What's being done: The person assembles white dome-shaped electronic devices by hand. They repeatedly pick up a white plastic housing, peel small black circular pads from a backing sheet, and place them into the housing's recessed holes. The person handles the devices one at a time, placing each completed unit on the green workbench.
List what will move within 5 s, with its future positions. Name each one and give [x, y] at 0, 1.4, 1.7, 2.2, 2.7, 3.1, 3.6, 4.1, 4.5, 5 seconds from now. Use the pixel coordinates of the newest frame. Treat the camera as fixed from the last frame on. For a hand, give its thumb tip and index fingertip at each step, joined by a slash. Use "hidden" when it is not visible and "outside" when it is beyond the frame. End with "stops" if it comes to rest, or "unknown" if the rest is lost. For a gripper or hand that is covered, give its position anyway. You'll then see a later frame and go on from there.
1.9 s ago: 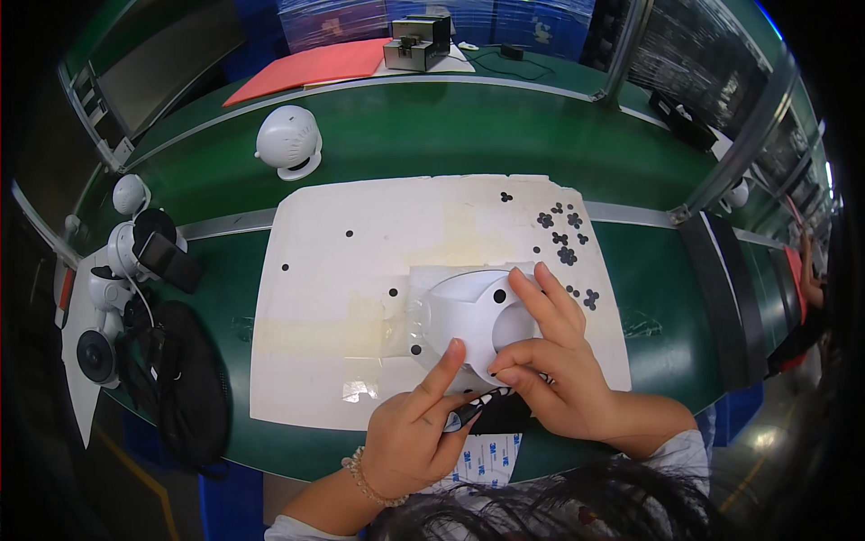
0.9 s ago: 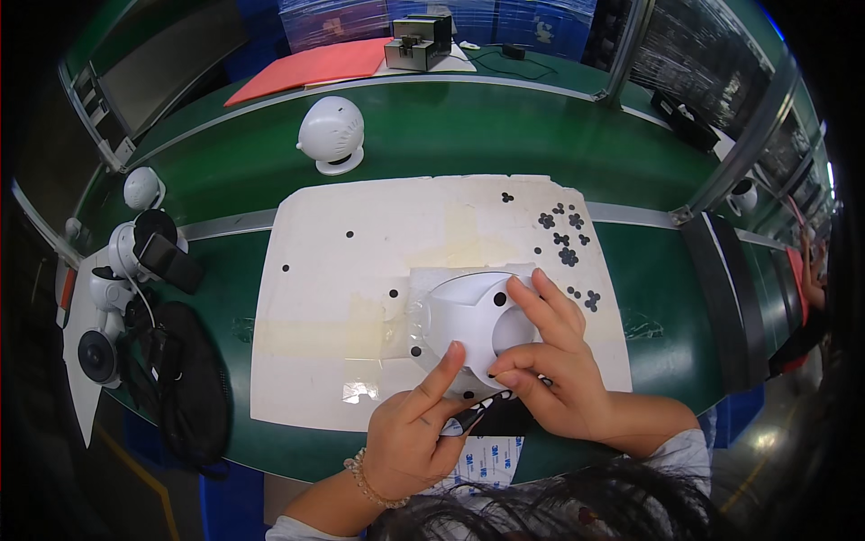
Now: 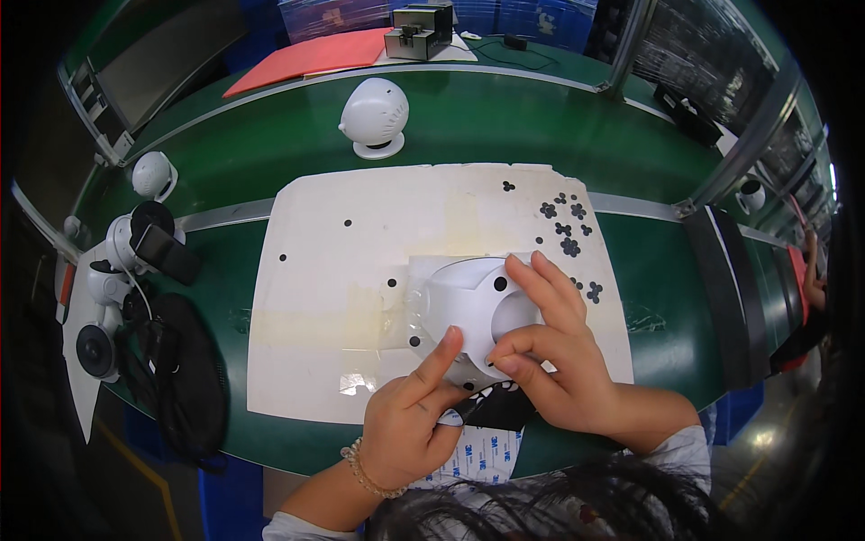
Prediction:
white dome-shaped device: [477, 311] [477, 311] [477, 311] [477, 311] [555, 209] [612, 143] [726, 159] stops
white dome-shaped device: [374, 116] [374, 116] [374, 116] [374, 116] [374, 116] [374, 116] [532, 123] [495, 315] stops
black adhesive pad sheet: [489, 406] [499, 398] [498, 399] [496, 399] [470, 400] [467, 416] [463, 405] [464, 401] [481, 411] [466, 413]
left hand: [459, 410]/[457, 394] [452, 403]/[459, 384] [449, 404]/[458, 385] [455, 403]/[458, 384] [442, 403]/[440, 379] [442, 431]/[449, 370] [440, 406]/[439, 382] [437, 401]/[430, 388] [457, 416]/[445, 402] [459, 417]/[440, 411]
right hand: [504, 364]/[501, 356] [547, 360]/[550, 355] unknown

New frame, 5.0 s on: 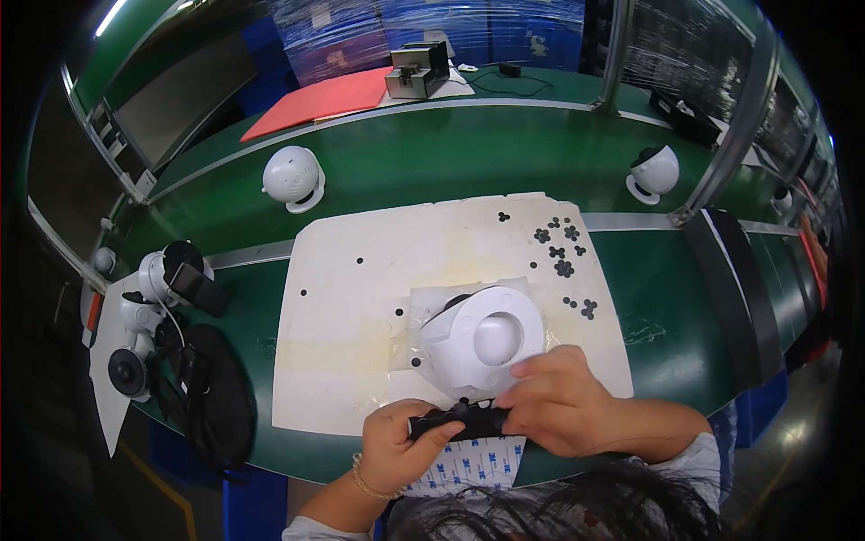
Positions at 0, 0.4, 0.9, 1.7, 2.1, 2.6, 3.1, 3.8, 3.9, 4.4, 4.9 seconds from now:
black adhesive pad sheet: [462, 422] [457, 425] [457, 426] [470, 428] [485, 413] [476, 422] [490, 410] stops
left hand: [458, 427]/[442, 422] [466, 432]/[445, 425] [467, 432]/[446, 425] [468, 435]/[463, 419] [471, 432]/[457, 414] [464, 430]/[460, 411] [466, 428]/[463, 415] [470, 425]/[465, 409] stops
right hand: [514, 429]/[516, 425] [493, 431]/[484, 413] [497, 428]/[482, 423] [497, 435]/[480, 428] [513, 391]/[512, 340] [490, 437]/[475, 429] [524, 306]/[530, 235] [497, 329]/[486, 270] [489, 327]/[473, 272] [487, 332]/[467, 298] [506, 385]/[512, 380]

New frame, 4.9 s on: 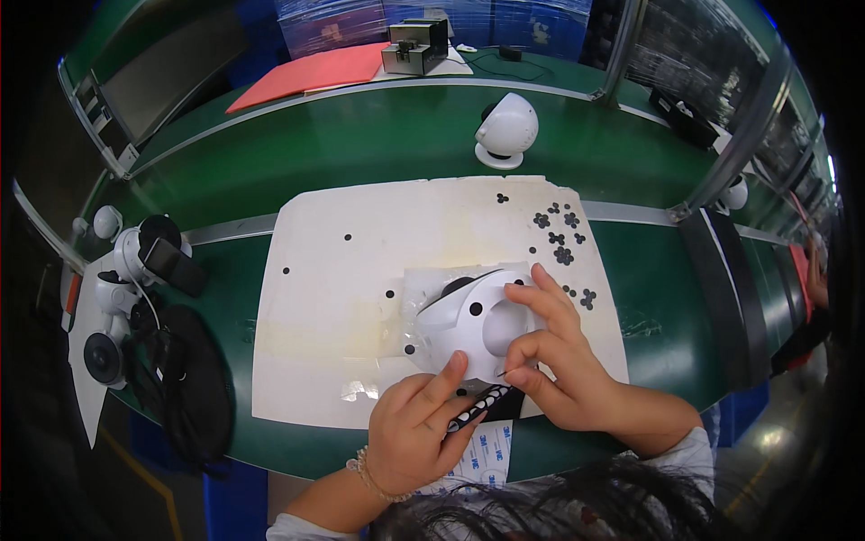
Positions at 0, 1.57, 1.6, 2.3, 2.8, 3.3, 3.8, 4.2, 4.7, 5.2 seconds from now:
white dome-shaped device: [477, 323] [477, 323] [477, 323] [477, 323] [477, 323] [507, 315] [545, 113] [695, 147] stops
white dome-shaped device: [507, 131] [507, 131] [507, 131] [507, 131] [507, 131] [507, 131] [507, 131] [656, 147] [613, 221] [489, 317]
black adhesive pad sheet: [487, 406] [488, 403] [487, 403] [495, 397] [494, 398] [496, 399] [499, 405] [501, 406] [489, 410] [468, 402]
left hand: [469, 415]/[463, 401] [468, 413]/[465, 399] [468, 413]/[465, 398] [462, 413]/[463, 395] [463, 412]/[462, 397] [465, 417]/[465, 402] [477, 430]/[477, 398] [463, 434]/[477, 392] [457, 427]/[473, 399] [437, 413]/[428, 397]
right hand: [509, 379]/[515, 373] [511, 374]/[516, 339] [511, 377]/[514, 344] [543, 352]/[540, 343] [538, 356]/[540, 342] [538, 331]/[521, 320] [529, 178]/[524, 170] [617, 178]/[634, 171] [632, 213]/[614, 212] [538, 367]/[549, 316]

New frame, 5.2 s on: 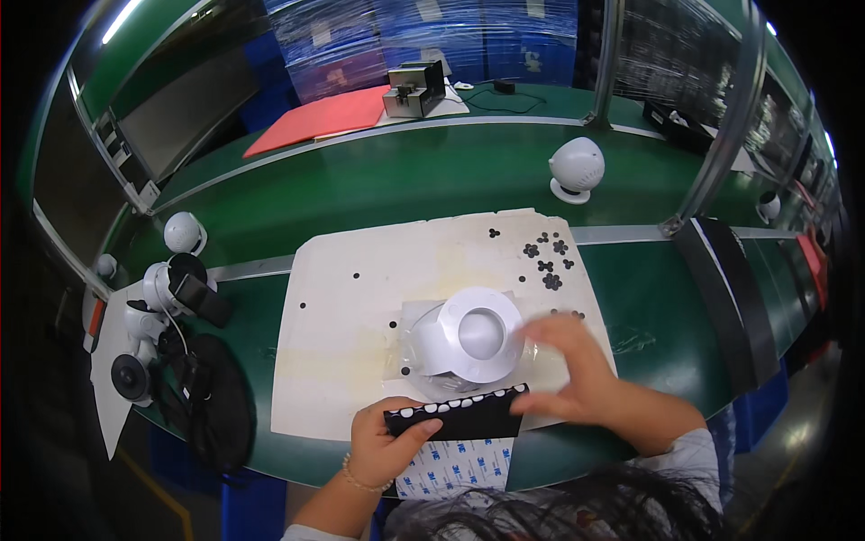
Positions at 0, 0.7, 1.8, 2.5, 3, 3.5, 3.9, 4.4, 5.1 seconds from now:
black adhesive pad sheet: [459, 415] [453, 413] [452, 412] [451, 420] [486, 411] [482, 418] stops
left hand: [432, 424]/[424, 410] [429, 428]/[415, 420] [434, 430]/[416, 423] [442, 433]/[425, 424] [464, 425]/[454, 413] [452, 436]/[448, 423] stops
right hand: [512, 379]/[516, 334] [522, 405]/[514, 391] [510, 409]/[498, 398] [496, 431]/[484, 420] [523, 330]/[523, 285] [511, 312]/[506, 248] [511, 315]/[501, 261] [479, 325]/[476, 249] [493, 356]/[484, 333]

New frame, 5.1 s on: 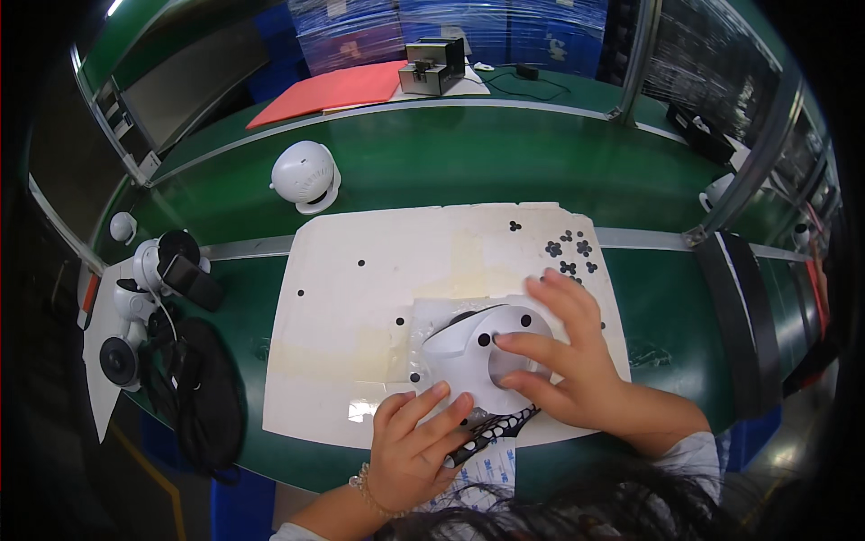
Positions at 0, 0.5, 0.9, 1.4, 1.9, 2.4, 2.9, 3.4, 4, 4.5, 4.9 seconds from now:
white dome-shaped device: [484, 357] [484, 357] [484, 357] [484, 357] [484, 357] [484, 357] [484, 357] [535, 274] [635, 176] stops
white dome-shaped device: [305, 176] [305, 176] [305, 176] [305, 176] [305, 176] [305, 176] [305, 176] [305, 176] [305, 176] [483, 217] [488, 353]
right hand: [515, 374]/[510, 350] [512, 403]/[508, 399] [517, 409]/[510, 396] [503, 454]/[508, 443] [548, 379]/[547, 377] [546, 380]/[546, 377] [555, 386]/[550, 382] [590, 276]/[573, 266] [503, 224]/[504, 217] [509, 188]/[511, 186] [535, 330]/[529, 315]

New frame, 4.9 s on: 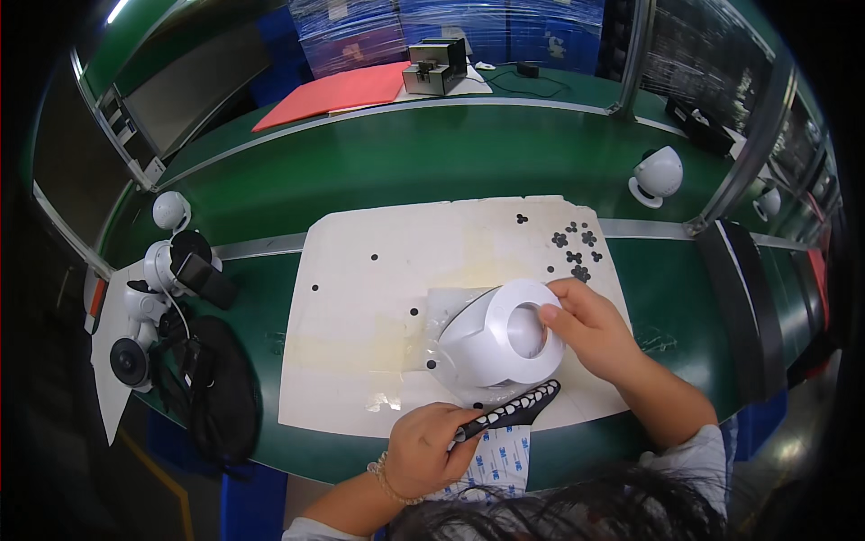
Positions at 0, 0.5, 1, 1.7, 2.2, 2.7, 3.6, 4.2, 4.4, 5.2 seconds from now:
black adhesive pad sheet: [510, 411] [489, 419] [494, 423] [519, 416] [517, 413] [517, 413] [510, 418] [511, 415] stops
left hand: [474, 433]/[476, 411] [471, 433]/[469, 416] [468, 429]/[458, 417] [482, 428]/[474, 416] [486, 429]/[473, 421] [489, 431]/[476, 421] [493, 435]/[484, 418] [492, 424]/[479, 416] [491, 423]/[474, 421] [488, 421]/[469, 417]
right hand: [544, 314]/[537, 301] [509, 449]/[496, 440] [526, 437]/[519, 425] [557, 353]/[561, 305] [538, 312]/[547, 232] [550, 322]/[536, 299] [510, 337]/[497, 296] unknown

